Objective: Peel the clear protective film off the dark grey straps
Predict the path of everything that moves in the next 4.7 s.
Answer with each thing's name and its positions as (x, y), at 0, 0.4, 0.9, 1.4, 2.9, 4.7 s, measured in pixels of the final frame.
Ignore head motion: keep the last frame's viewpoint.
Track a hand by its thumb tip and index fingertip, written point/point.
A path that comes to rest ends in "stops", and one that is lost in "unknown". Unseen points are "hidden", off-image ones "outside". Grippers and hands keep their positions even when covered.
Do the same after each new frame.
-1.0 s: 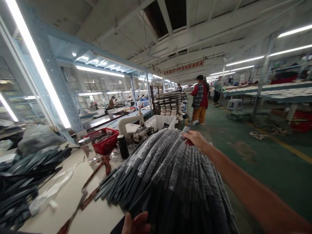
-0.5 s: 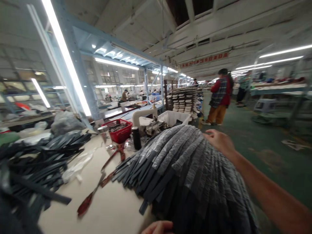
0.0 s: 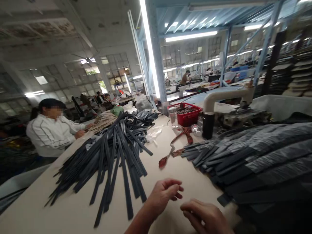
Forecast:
clear plastic film sleeve: (154, 135) (154, 135) (154, 132) (125, 123) (136, 213) outside
left hand: (179, 186)/(182, 184) (159, 147)/(156, 147) (149, 136)/(148, 138) (106, 123)/(107, 130) outside outside

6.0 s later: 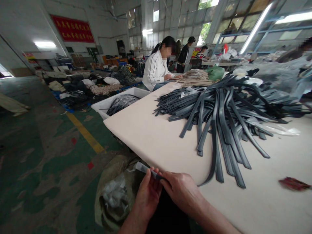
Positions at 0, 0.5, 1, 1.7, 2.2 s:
clear plastic film sleeve: (141, 168) (137, 160) (138, 167) (155, 179) (167, 190)
dark grey strap: (190, 187) (186, 190) (176, 191) (171, 190) (181, 201)
left hand: (148, 169)/(150, 169) (149, 171)/(155, 170) (148, 174)/(152, 172) (160, 180)/(165, 179) (181, 200)/(188, 203)
right hand: (165, 180)/(165, 184) (167, 186)/(157, 172) (176, 187)/(166, 173) (183, 195)/(171, 184) (193, 210)/(181, 196)

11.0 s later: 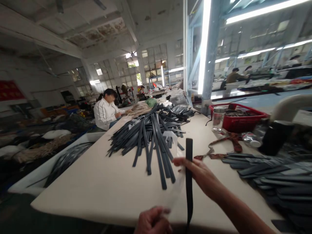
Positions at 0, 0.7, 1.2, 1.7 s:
clear plastic film sleeve: (177, 182) (157, 183) (150, 176) (151, 175)
dark grey strap: (189, 192) (170, 180) (179, 188) (183, 229)
left hand: (170, 217)/(171, 212) outside (144, 208)/(149, 216) (153, 190)/(157, 193)
right hand: (182, 156)/(174, 161) (159, 142)/(157, 145) (170, 144)/(169, 145) outside

